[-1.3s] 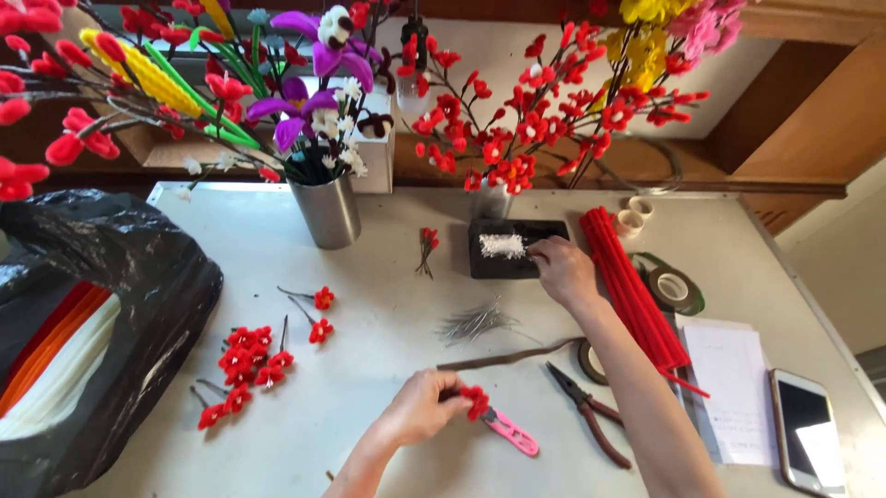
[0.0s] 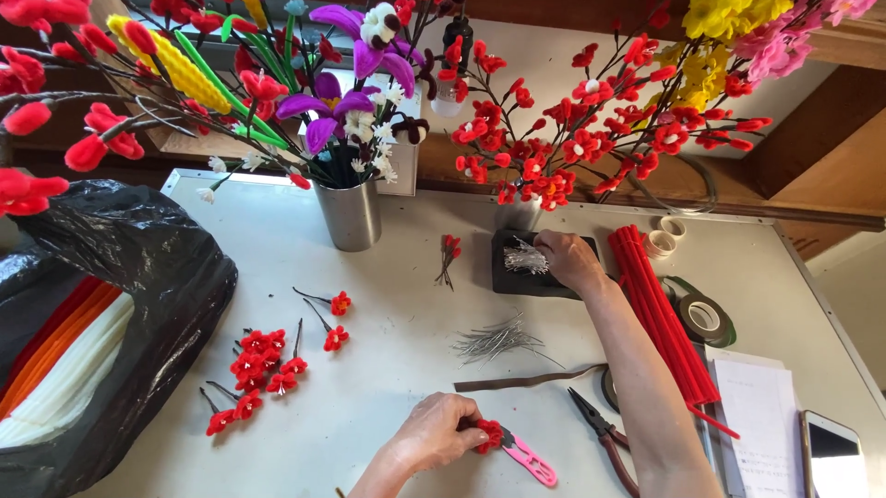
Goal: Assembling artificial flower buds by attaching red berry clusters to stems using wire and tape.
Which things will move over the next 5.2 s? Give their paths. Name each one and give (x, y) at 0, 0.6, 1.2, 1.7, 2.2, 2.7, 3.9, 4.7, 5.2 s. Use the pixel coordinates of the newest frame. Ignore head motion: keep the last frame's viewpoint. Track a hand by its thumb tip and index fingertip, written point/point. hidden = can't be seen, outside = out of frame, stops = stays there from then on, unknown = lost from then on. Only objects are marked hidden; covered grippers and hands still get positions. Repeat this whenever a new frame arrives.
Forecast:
thin white flower stamen: hidden (532, 236) (537, 240) (539, 221) (544, 240) (545, 263) (486, 391) (504, 446) (501, 468)
left hand: (482, 436)/(475, 440) (485, 438)/(477, 440) (490, 441)/(479, 445) (488, 446)/(481, 446) (485, 426)/(473, 419) (472, 389)/(472, 382) (489, 392)/(490, 390) (493, 458)/(492, 456) (493, 478)/(494, 475)
right hand: (539, 246)/(535, 247) (542, 240)/(541, 243) (543, 238)/(541, 240) (548, 234)/(542, 225) (552, 245)/(552, 234) (546, 271)/(543, 255) (498, 413)/(500, 401) (507, 461)/(496, 429) (511, 477)/(504, 468)

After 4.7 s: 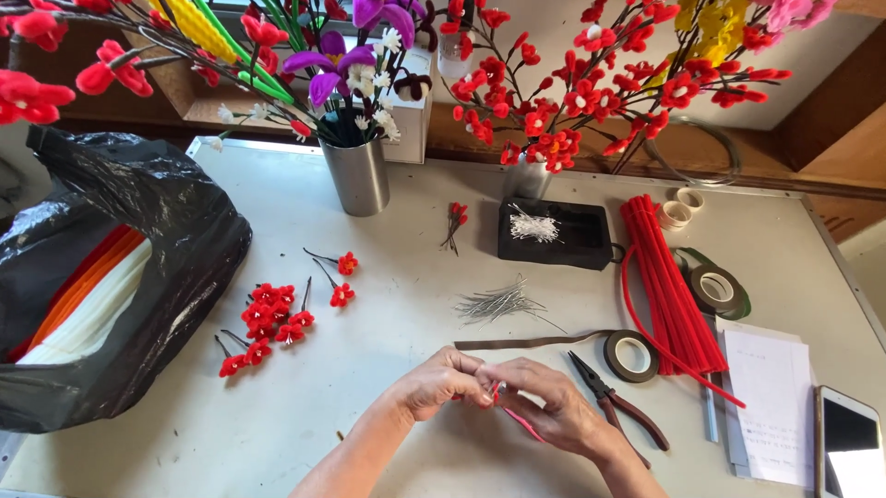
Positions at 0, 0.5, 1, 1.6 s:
thin white flower stamen: (496, 387) (492, 408) (503, 389) (515, 368)
left hand: (485, 401)/(485, 398) (485, 419)/(486, 416) (474, 379)/(483, 385) (469, 377)/(467, 380)
right hand: (498, 400)/(487, 367) (500, 414)/(494, 406) (512, 366)/(509, 370) (525, 367)/(521, 371)

